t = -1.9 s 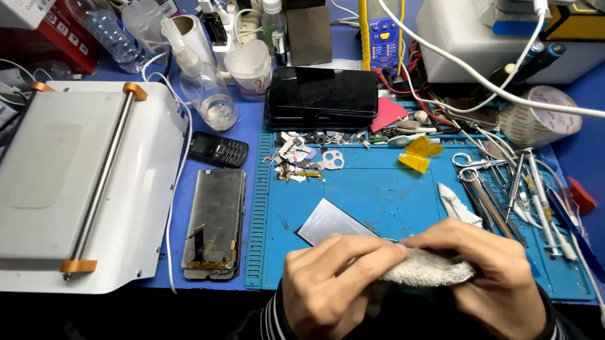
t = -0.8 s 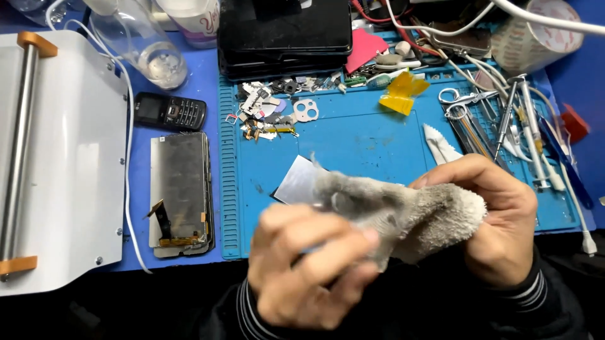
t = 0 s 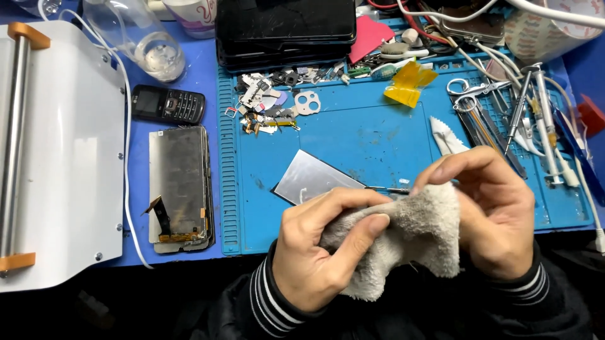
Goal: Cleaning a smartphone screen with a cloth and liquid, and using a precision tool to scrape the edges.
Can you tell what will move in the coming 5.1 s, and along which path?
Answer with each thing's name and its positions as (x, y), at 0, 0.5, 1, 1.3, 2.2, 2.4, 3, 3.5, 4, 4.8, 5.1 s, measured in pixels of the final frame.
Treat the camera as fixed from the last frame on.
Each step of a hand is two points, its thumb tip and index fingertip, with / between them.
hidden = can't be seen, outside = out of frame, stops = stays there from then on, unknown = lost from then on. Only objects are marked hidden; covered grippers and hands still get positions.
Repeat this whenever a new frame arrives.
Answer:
grey fluffy cleaning cloth: (402, 238) (397, 247) (409, 255) (425, 255) (417, 229) (417, 231) (446, 208) (353, 224) (388, 205) stops
black phone display panel with silver back: (316, 180) (316, 180) (316, 180) (316, 180) (335, 204) (329, 204) (325, 204) (309, 216) (343, 158) (301, 142) (298, 136)
thin metal precision scraping tool: (399, 191) (399, 191) (399, 191) (399, 191) (395, 196) (395, 197) (444, 159) (488, 194) stops
left hand: (383, 226)/(385, 207) (379, 232)/(380, 222) (398, 245)/(386, 236) (401, 247)/(396, 237) (336, 246)/(321, 171) (334, 246)/(315, 171) (315, 180)/(314, 164) (323, 178)/(322, 152) (351, 178)/(349, 172) (302, 151)/(307, 136) (301, 152)/(303, 137)
right hand: (438, 201)/(437, 177) (425, 252)/(411, 219) (401, 256)/(399, 220) (409, 250)/(412, 219) (429, 221)/(409, 188) (429, 215)/(405, 185) (444, 204)/(448, 162) (359, 224)/(344, 190) (402, 202)/(395, 160) (369, 204)/(380, 177) (370, 206)/(380, 173)

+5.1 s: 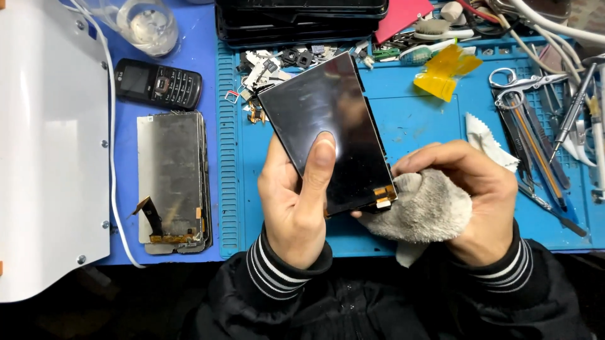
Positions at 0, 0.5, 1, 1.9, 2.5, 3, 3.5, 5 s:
grey fluffy cleaning cloth: (423, 210) (414, 217) (406, 219) (414, 221) (409, 222) (417, 220) (420, 213) (386, 237)
black phone display panel with silver back: (327, 135) (335, 140) (335, 137) (340, 142) (327, 139) (338, 143) (352, 151) (306, 134)
left hand: (326, 149)/(327, 127) (341, 160)/(321, 121) (352, 163)/(325, 109) (364, 166)/(336, 122) (357, 161)/(327, 122) (366, 169)/(344, 132) (372, 175)/(349, 135) (327, 150)/(299, 108)
right hand: (397, 206)/(413, 170) (390, 213)/(396, 188) (386, 210)/(393, 187) (392, 212)/(398, 194) (387, 215)/(394, 192) (397, 208)/(403, 189) (395, 205)/(403, 186) (379, 236)/(378, 214)

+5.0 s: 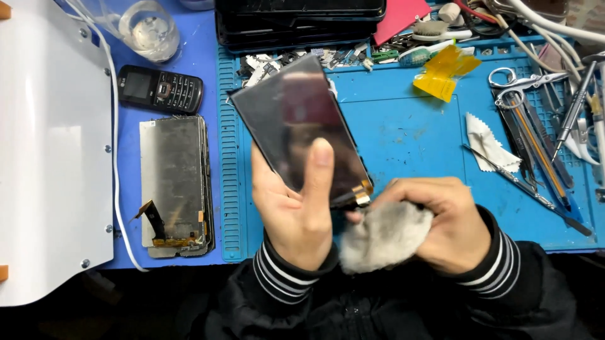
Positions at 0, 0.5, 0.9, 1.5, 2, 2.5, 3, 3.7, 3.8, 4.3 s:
grey fluffy cleaning cloth: (386, 236) (409, 213) (410, 215) (410, 207) (415, 213) (424, 208) (415, 213) (416, 198) (416, 197) (419, 204)
black phone display panel with silver back: (302, 134) (315, 136) (327, 137) (298, 137) (337, 142) (357, 153) (341, 153) (326, 143) (326, 142) (351, 149)
left hand: (323, 150)/(295, 108) (327, 146)/(316, 111) (353, 164)/(327, 124) (322, 150)/(302, 113) (362, 170)/(339, 128) (375, 177)/(358, 136) (364, 169)/(337, 117) (346, 156)/(332, 121) (344, 157)/(334, 121) (373, 171)/(356, 130)
right hand: (378, 234)/(377, 213) (387, 217)/(391, 188) (385, 215)/(392, 189) (393, 209)/(397, 181) (386, 211)/(397, 186) (399, 199)/(406, 179) (388, 214)/(395, 189) (401, 187)/(411, 163) (405, 184)/(414, 170) (395, 198)/(400, 174)

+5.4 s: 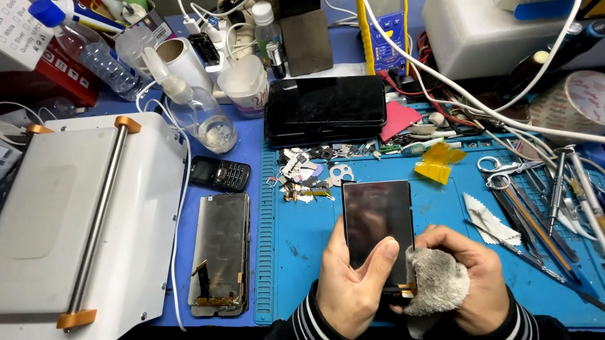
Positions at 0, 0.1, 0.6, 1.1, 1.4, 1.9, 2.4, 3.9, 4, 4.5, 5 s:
grey fluffy cleaning cloth: (436, 282) (436, 282) (436, 263) (429, 251) (442, 256) (446, 261) (444, 264) (432, 271) (431, 273) (432, 258) (445, 259)
black phone display panel with silver back: (379, 234) (380, 232) (359, 224) (340, 219) (364, 231) (388, 239) (392, 243) (361, 223) (360, 221) (363, 221) (392, 232)
left hand: (394, 249)/(384, 214) (394, 248)/(385, 214) (373, 235)/(362, 204) (355, 228)/(338, 191) (383, 246)/(370, 205) (397, 259)/(351, 218) (395, 259)/(358, 220) (371, 229)/(361, 204) (371, 229)/(359, 206) (373, 230)/(362, 203) (402, 251)/(370, 209)
right hand: (415, 270)/(417, 253) (416, 269)/(417, 252) (428, 254)/(431, 234) (431, 251)/(433, 222) (425, 253)/(426, 228) (435, 260)/(424, 234) (423, 268)/(417, 235) (411, 275)/(409, 247) (408, 277)/(406, 246) (413, 255)/(411, 233) (422, 246)/(427, 234)

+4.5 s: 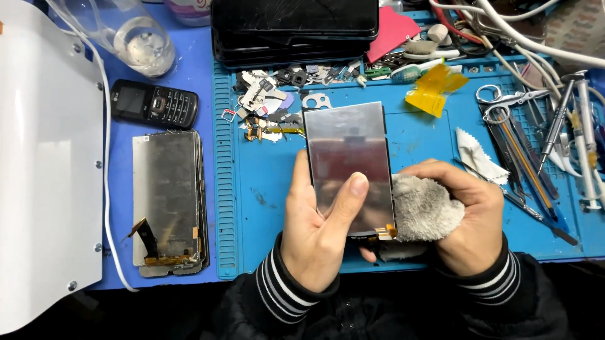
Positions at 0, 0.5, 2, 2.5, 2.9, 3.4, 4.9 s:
grey fluffy cleaning cloth: (424, 210) (438, 211) (438, 205) (441, 204) (438, 211) (425, 220) (457, 194)
black phone display panel with silver back: (350, 171) (383, 184) (383, 198) (391, 203) (386, 199) (369, 185) (398, 204)
left hand: (363, 183)/(349, 147) (397, 208)/(356, 154) (400, 217)/(382, 168) (404, 221)/(398, 177) (403, 217)/(389, 162) (391, 205)/(372, 152) (416, 230)/(396, 176)
right hand: (402, 207)/(402, 182) (412, 196)/(420, 183) (420, 192)/(423, 173) (425, 191)/(428, 174) (417, 200)/(420, 184) (406, 207)/(409, 193) (438, 178)/(441, 164)

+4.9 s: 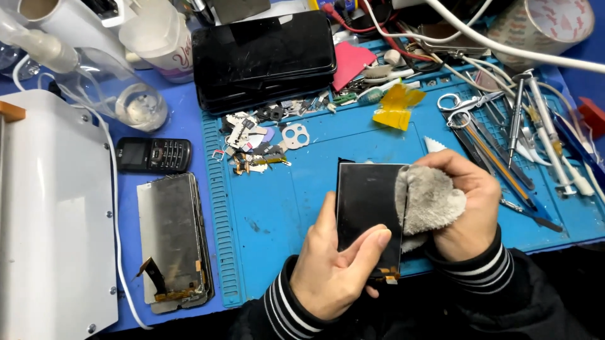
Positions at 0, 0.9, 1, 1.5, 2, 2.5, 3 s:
grey fluffy cleaning cloth: (427, 200) (419, 196) (416, 201) (407, 224) (435, 205) (400, 236) (449, 189)
black phone display panel with silver back: (370, 217) (341, 200) (341, 201) (343, 203) (377, 225) (335, 209) (394, 241)
left hand: (386, 239)/(366, 191) (354, 211)/(341, 182) (355, 212)/(342, 183) (360, 216)/(339, 179) (390, 246)/(369, 207) (349, 222)/(315, 187) (393, 262)/(382, 223)
right hand: (409, 188)/(409, 175) (416, 180)/(417, 166) (408, 188)/(410, 171) (380, 219)/(387, 201) (421, 191)/(423, 177) (375, 230)/(376, 217) (455, 171)/(451, 158)

